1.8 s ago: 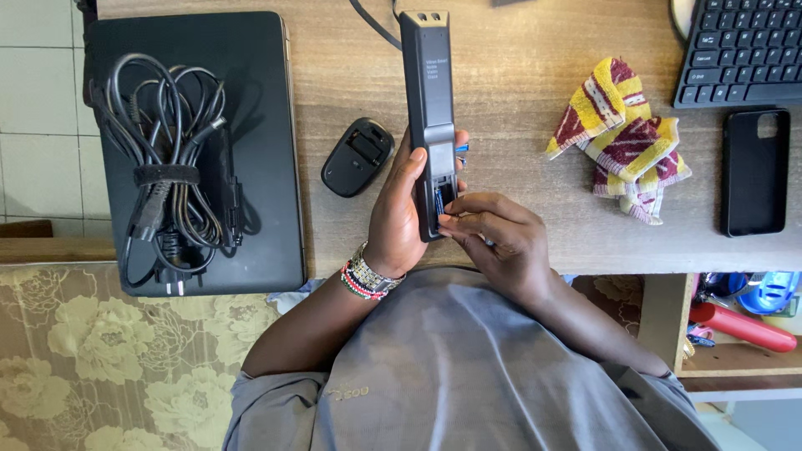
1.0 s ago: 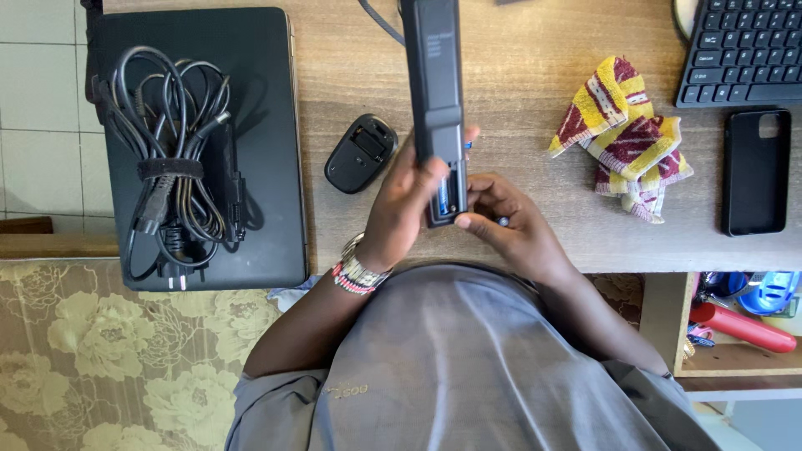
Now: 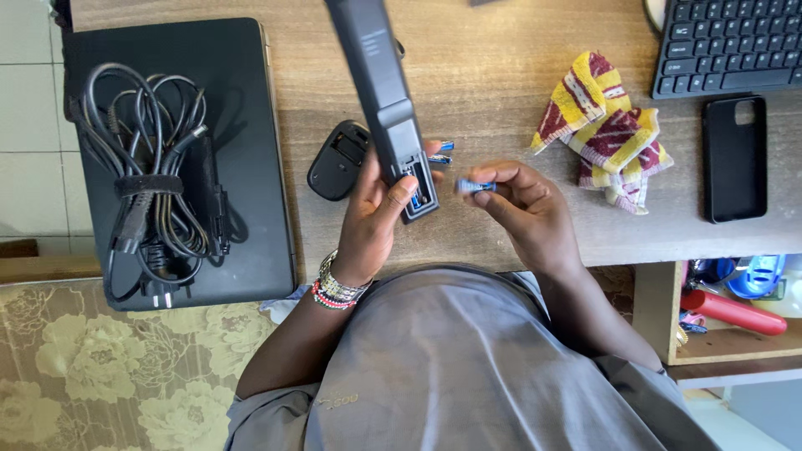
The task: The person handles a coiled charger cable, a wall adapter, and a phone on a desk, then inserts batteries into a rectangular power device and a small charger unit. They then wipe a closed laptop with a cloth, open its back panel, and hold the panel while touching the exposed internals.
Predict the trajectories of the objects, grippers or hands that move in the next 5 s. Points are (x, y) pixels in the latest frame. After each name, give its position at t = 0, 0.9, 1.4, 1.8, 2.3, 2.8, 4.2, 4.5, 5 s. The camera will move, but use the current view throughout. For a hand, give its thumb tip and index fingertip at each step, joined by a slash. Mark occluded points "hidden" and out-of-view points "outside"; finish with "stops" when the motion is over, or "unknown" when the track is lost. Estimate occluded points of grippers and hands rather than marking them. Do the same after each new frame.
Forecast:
long black remote control: (385, 100) (424, 109) (395, 103) (422, 103) (474, 111) (561, 83) (539, 47) stops
black wireless mouse: (340, 160) (340, 160) (340, 160) (340, 160) (340, 160) (340, 160) (357, 160) (366, 174) (363, 179)
small blue battery: (411, 189) (417, 211) (399, 198) (425, 202) hidden hidden (542, 110) stops
small blue battery: (476, 187) (426, 198) (407, 194) (433, 199) hidden hidden (550, 109) stops
small blue battery: (444, 147) (444, 147) (444, 147) (444, 147) (444, 147) (444, 147) (444, 147) (430, 164) (439, 174)
small blue battery: (440, 159) (440, 159) (440, 159) (440, 159) (440, 159) (440, 159) (440, 159) (428, 171) (441, 178)
left hand: (412, 179)/(405, 124) (410, 188)/(414, 135) (392, 174)/(404, 130) (429, 182)/(422, 125) (481, 219)/(460, 138) (473, 215)/(459, 140) (387, 181)/(367, 126) (380, 186)/(364, 129) (386, 192)/(346, 127)
right hand: (482, 198)/(480, 183) (431, 200)/(442, 184) (435, 212)/(416, 177) (456, 189)/(478, 125) (461, 159)/(488, 97) (537, 107)/(581, 55) (463, 147)/(466, 116) (433, 182)/(424, 152) (444, 182)/(436, 166)

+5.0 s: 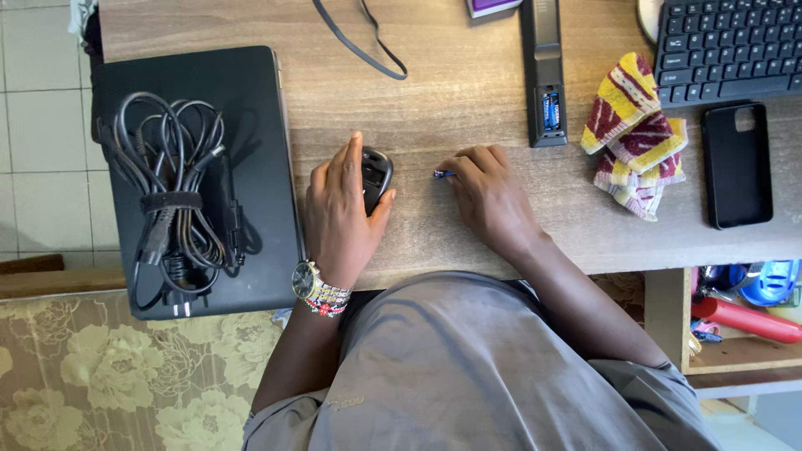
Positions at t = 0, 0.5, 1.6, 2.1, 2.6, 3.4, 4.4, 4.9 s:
black wireless mouse: (370, 180) (383, 183) (390, 177) (394, 181) (401, 169) (403, 170) (421, 164) (389, 158)
small blue battery: (442, 173) (439, 185) (427, 186) (407, 207) (391, 184) (389, 179) (404, 180) (379, 175)
small blue battery: (445, 177) (448, 173) (459, 183) (437, 210) (406, 208) (451, 192) (458, 188) (445, 172)
left hand: (393, 193)/(353, 131) (417, 196)/(359, 126) (401, 186)/(373, 139) (386, 182)/(369, 144) (396, 188)/(386, 145) (399, 188)/(383, 156) (413, 192)/(389, 156) (388, 183)/(368, 138)
right hand: (450, 182)/(441, 166) (458, 185)/(447, 178) (461, 195)/(450, 184) (443, 220)/(430, 208) (425, 211)/(413, 195) (438, 198)/(440, 190) (438, 193)/(435, 185) (454, 181)/(434, 166)

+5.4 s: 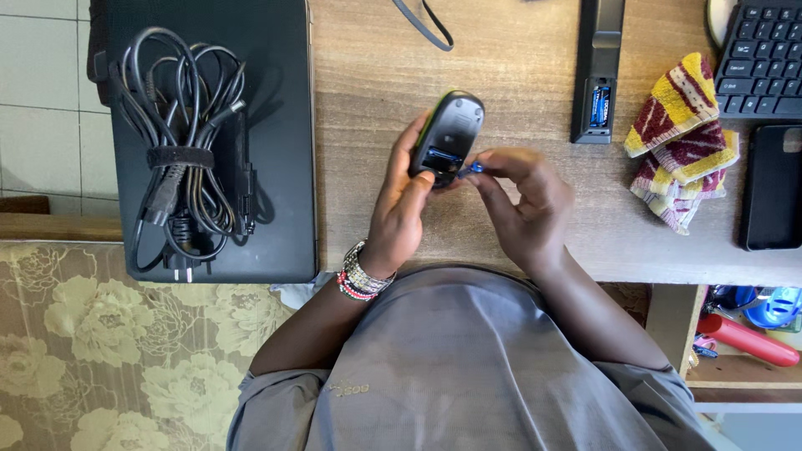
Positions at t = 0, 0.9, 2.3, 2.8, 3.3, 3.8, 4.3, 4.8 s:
black wireless mouse: (446, 139) (451, 151) (522, 77) (539, 58) (557, 36) stops
small blue battery: (442, 155) (440, 168) (520, 89) (538, 68) (557, 46) stops
small blue battery: (470, 170) hidden (517, 99) (537, 77) (557, 54) stops
coiled black laptop charger: (183, 157) (183, 157) (183, 157) (183, 157) (183, 157) (183, 157) (135, 161) (179, 178)
left hand: (426, 173)/(421, 116) (425, 173)/(431, 126) (516, 132)/(508, 48) (539, 106)/(524, 34) (553, 102)/(534, 39) (436, 188)/(423, 127) (140, 167)/(47, 144) (199, 205)/(104, 149)
right hand: (469, 179)/(481, 160) (456, 195)/(454, 184) (530, 153)/(561, 93) (543, 128)/(576, 69) (547, 132)/(598, 62) (444, 189)/(445, 130) (380, 227)/(363, 182) (366, 243)/(344, 210)

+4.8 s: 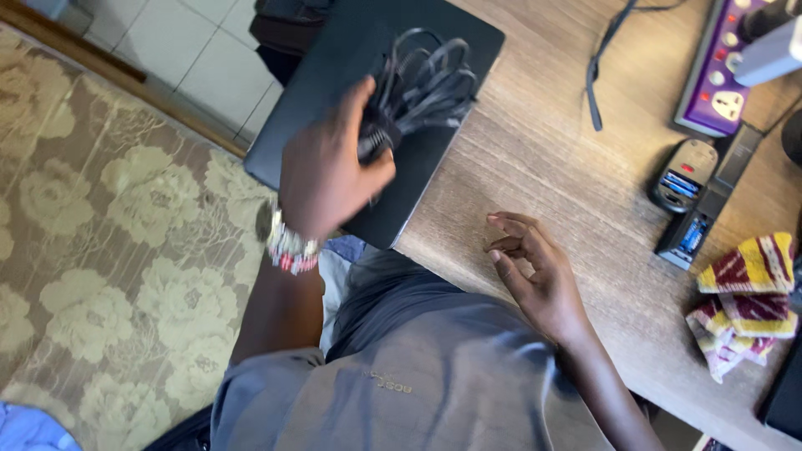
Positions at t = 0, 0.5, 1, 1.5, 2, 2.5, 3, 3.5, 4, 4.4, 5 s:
coiled black laptop charger: (386, 125) (580, 238) (641, 272) (660, 283) (668, 284) (684, 289) (690, 289) (674, 288) stops
flat black laptop back panel: (351, 94) (351, 94) (351, 94) (351, 94) (351, 94) (397, 101) (527, 158) (571, 184) (591, 185) (563, 185) (563, 185)
yellow and maroon cloth: (744, 298) (744, 298) (744, 298) (744, 298) (744, 298) (744, 298) (744, 298) (744, 298) (770, 285) outside (541, 240)
black HP laptop: (376, 109) (376, 109) (376, 109) (376, 109) (376, 109) (376, 109) (376, 109) (376, 109) (376, 109) (393, 115) (400, 120)
left hand: (392, 155)/(371, 76) (570, 262)/(585, 193) (624, 287)/(639, 253) (608, 277)/(618, 247) (609, 270)/(624, 231) (435, 159)/(402, 81) (527, 208)/(531, 142) (577, 238)/(593, 173) (593, 243)/(598, 173) (506, 222)/(492, 159) (472, 212)/(454, 154)
right hand: (495, 258)/(492, 222) (596, 282)/(592, 228) (652, 283)/(683, 246) (666, 295)/(720, 269) (671, 296)/(730, 270) (665, 298)/(732, 267) (669, 295)/(738, 266) (705, 309)/(771, 282) (759, 316)/outside outside (554, 242)/(554, 212)

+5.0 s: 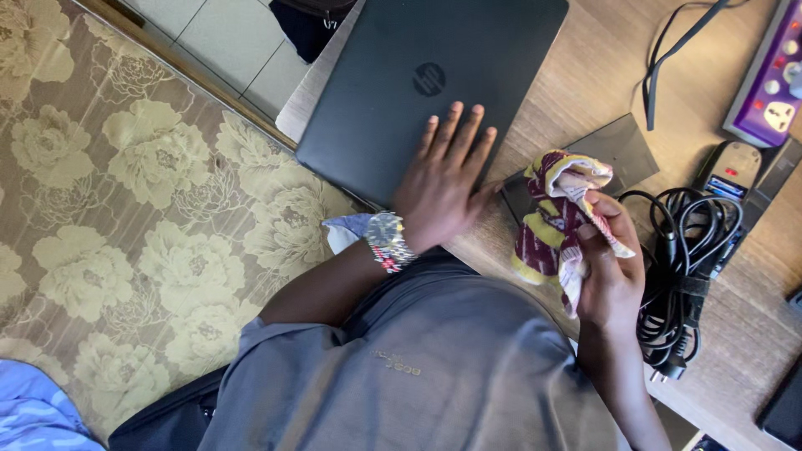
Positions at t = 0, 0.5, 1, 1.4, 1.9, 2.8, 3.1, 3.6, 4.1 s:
yellow and maroon cloth: (564, 223) (578, 103) (453, 96) (494, 20) outside outside outside outside (506, 38)
black HP laptop: (430, 81) (467, 75) (487, 97) (484, 83) stops
left hand: (502, 190)/(487, 126) (538, 198)/(525, 140) (413, 129)/(409, 86) (429, 134)/(419, 89) (441, 148)/(441, 124) (434, 136)/(433, 113) (430, 138)/(430, 115) (438, 141)/(439, 115) (438, 145)/(431, 79)
right hand: (586, 227)/(589, 197) (550, 150)/(590, 119) (469, 165)/(457, 126) (495, 91)/(492, 41) (469, 25)/outside (456, 12)/outside (523, 99)/(533, 43) (531, 62)/(568, 7) (511, 114)/(514, 73)

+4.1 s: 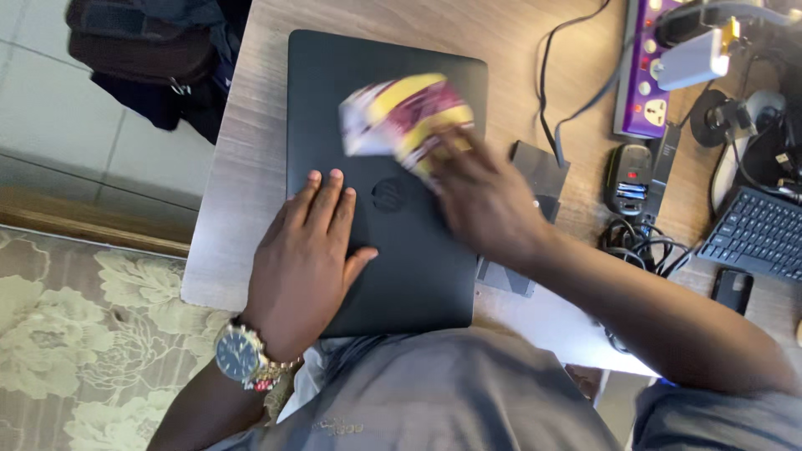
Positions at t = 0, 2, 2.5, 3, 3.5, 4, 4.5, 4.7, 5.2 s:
yellow and maroon cloth: (407, 119) (296, 157) (390, 199) (382, 255) (481, 245) (556, 197) (558, 223) stops
black HP laptop: (387, 194) (387, 194) (387, 194) (387, 194) (387, 194) (387, 194) (397, 171) (403, 176) (398, 185)
left hand: (376, 254)/(346, 188) (425, 76)/(407, 83) unknown
right hand: (434, 190)/(424, 148) (365, 220)/(343, 198) (439, 242)/(419, 221) (439, 305)/(406, 276) (519, 281)/(509, 259) (555, 238)/(556, 208) (484, 292)/(487, 227) (495, 267)/(490, 206) (522, 249)/(485, 206)

